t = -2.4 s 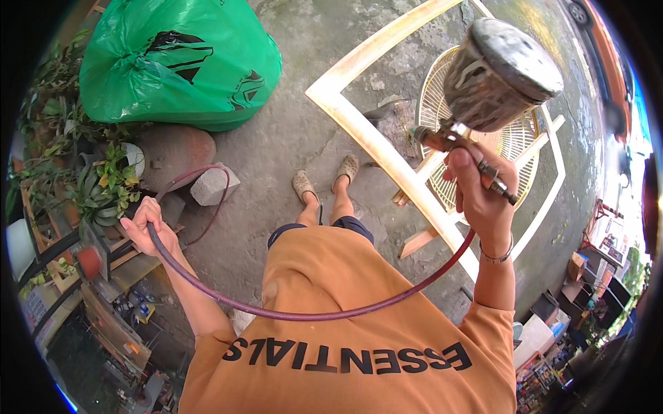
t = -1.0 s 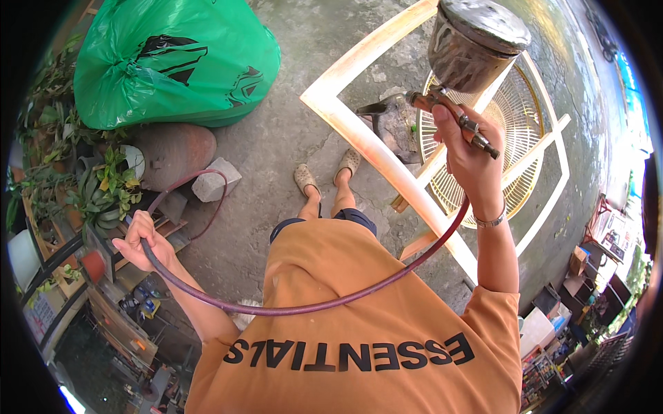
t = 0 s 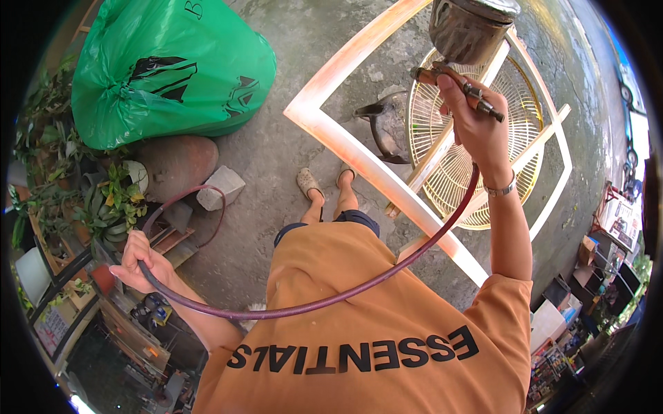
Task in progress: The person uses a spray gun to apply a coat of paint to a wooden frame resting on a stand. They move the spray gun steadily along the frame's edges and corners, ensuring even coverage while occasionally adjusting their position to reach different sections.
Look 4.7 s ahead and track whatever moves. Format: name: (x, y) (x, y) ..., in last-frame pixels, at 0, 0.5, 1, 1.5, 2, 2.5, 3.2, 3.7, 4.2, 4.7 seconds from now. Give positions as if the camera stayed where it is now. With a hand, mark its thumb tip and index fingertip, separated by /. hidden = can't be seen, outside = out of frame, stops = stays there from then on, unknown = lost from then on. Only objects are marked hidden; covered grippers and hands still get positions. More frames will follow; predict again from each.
metal spray gun with paint cup: (463, 57) (486, 30) (504, 16) (522, 10) (515, 18) (534, 14) (510, 48) (518, 10) (522, 23) (505, 50)
dark red air hose: (306, 307) (339, 283) (370, 243) (388, 202) (410, 253) (394, 206) (345, 337) (375, 256) (365, 305) (327, 343)
left hand: (112, 271)/(145, 265) (106, 284)/(140, 274) (106, 298)/(142, 280) (110, 299)/(150, 279) (107, 295)/(145, 277) (116, 301)/(155, 280) (106, 297)/(143, 283) (121, 312)/(160, 291) (115, 300)/(153, 284) (108, 298)/(145, 285)
right hand: (440, 81)/(435, 73) (469, 38)/(460, 38) (490, 12)/(480, 15) outside (505, 14)/(490, 19) outside (493, 60)/(481, 69) (505, 6)/(494, 6) (504, 25)/(491, 28) (479, 68)/(469, 64)

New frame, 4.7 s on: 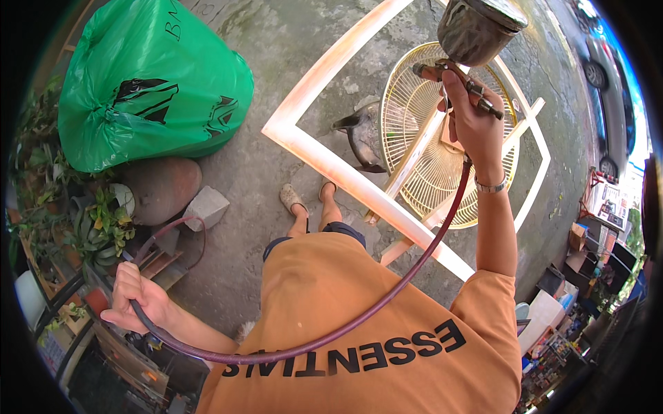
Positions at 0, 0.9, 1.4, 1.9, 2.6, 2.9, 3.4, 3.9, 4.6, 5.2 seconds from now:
metal spray gun with paint cup: (471, 54) (498, 22) (463, 64) (433, 95) (456, 46) (475, 25) (490, 6) (488, 18) (481, 25) (463, 171)
dark red air hose: (316, 344) (322, 306) (295, 362) (288, 363) (301, 345) (336, 306) (363, 238) (377, 294) (351, 314) (290, 339)
left hand: (105, 315)/(140, 302) (118, 327)/(151, 309) (111, 318)/(145, 303) unknown
right hand: (446, 74)/(437, 71) (466, 31)/(460, 32) (431, 97)/(425, 91) (398, 150)/(398, 145) (431, 76)/(426, 72) (452, 39)/(445, 39) (473, 1)/(465, 5) (474, 22)/(461, 28) (469, 29)/(455, 34) (408, 215)/(413, 206)

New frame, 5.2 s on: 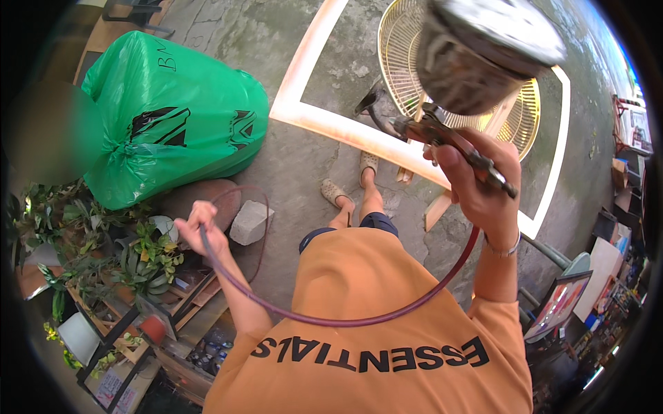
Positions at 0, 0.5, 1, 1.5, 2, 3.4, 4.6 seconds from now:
metal spray gun with paint cup: (471, 83) (439, 178) (257, 236) (259, 235) (269, 226) (266, 200) (255, 210)
dark red air hose: (337, 323) (316, 244) (326, 166) (308, 204) (322, 129) (346, 134) (264, 257)
left hand: (175, 223)/(206, 228) (279, 180)/(271, 177) (328, 213)/(355, 241) (326, 217)/(351, 247) (339, 209)/(363, 241) (348, 192)/(360, 230) (328, 189)/(352, 221)
right hand: (429, 147)/(434, 139) (360, 212)/(374, 191) (295, 251)/(299, 237) (299, 250)/(301, 237) (313, 243)/(314, 230) (294, 238)/(307, 218) (279, 244)/(288, 227)

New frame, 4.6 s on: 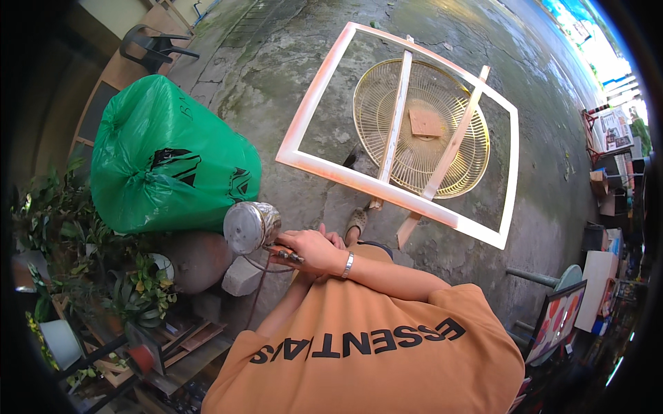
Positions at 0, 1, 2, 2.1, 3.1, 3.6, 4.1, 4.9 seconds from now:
metal spray gun with paint cup: (257, 233) (252, 260) (395, 237) (400, 235) (490, 226) (567, 170) (585, 148) (574, 137)
dark red air hose: (261, 277) (259, 309) hidden hidden (425, 279) (518, 251) (517, 258) (533, 243)
rectangular wooden frame: (394, 196) (394, 196) (394, 196) (394, 196) (486, 168) (456, 188) stops
left hand: (315, 225)/(335, 249) (308, 244)/(326, 270) (347, 210)/(347, 203) (350, 212)/(350, 204) (454, 224)/(454, 218) (487, 257)/(476, 267) (414, 267)/(403, 282) (435, 259)/(423, 273)
right hand: (275, 262)/(282, 250) (270, 290)/(278, 277) (399, 277)/(404, 262) (403, 276)/(408, 261) (465, 268)/(474, 258) (544, 205)/(544, 194) (576, 162)/(567, 159) (568, 155)/(561, 157)

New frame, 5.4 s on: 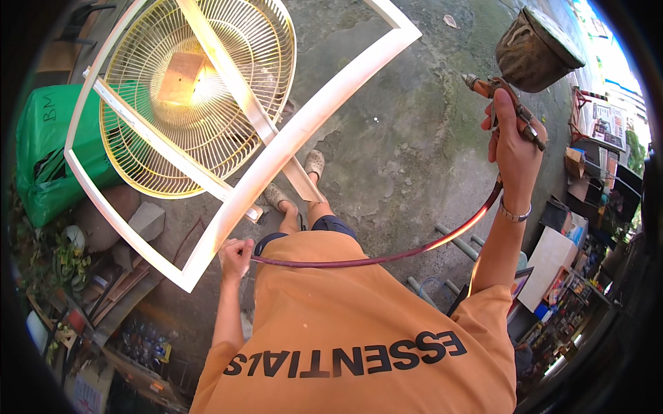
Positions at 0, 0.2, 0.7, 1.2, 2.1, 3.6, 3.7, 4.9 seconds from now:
metal spray gun with paint cup: (526, 70) (542, 62) (515, 96) (476, 142) (511, 56) (534, 60) (543, 61) (504, 72)
dark red air hose: (383, 259) (385, 246) (364, 276) (341, 291) (377, 248) (393, 228) (392, 226) (352, 282)
left hand: (253, 240)/(244, 253) (256, 242)/(247, 255) (242, 245)/(234, 258) (234, 247)/(230, 259) (250, 244)/(242, 259) (251, 243)/(242, 258) (252, 242)/(242, 257) (238, 257)/(233, 270)
right hand: (499, 92)/(488, 90) (510, 75)/(502, 72) (484, 120)/(472, 113) (430, 198)/(422, 198) (485, 75)/(474, 73) (507, 68)/(499, 65) (510, 67)/(503, 65) (465, 97)/(461, 93)

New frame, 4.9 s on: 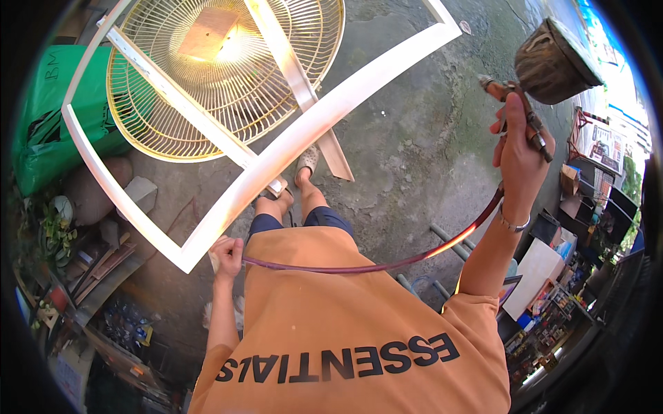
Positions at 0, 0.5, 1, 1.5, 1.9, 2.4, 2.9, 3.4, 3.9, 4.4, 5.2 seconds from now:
metal spray gun with paint cup: (544, 81) (508, 115) (420, 197) (510, 116) (542, 119) (484, 181) (410, 218) (477, 141) (536, 106) (472, 173) (375, 275)
dark red air hose: (378, 268) (333, 300) (300, 317) (328, 302) (342, 283) (317, 316) (297, 318) (320, 309) (340, 277) (312, 324) (285, 328)
left hand: (241, 237)/(233, 252) (221, 246)/(215, 262) (205, 254)/(200, 265) (217, 256)/(210, 268) (225, 258)/(217, 271) (210, 258)/(204, 270) (204, 259)/(199, 271) (210, 259)/(204, 271) (221, 258)/(215, 270) unknown
right hand: (510, 96)/(503, 93) (465, 149)/(455, 142) (365, 262)/(371, 259) (468, 141)/(458, 136) (505, 119)/(497, 112) (437, 212)/(420, 204) (352, 274)/(364, 274) (424, 176)/(423, 163) (496, 112)/(485, 104) (423, 208)/(412, 198) (320, 320)/(329, 288)

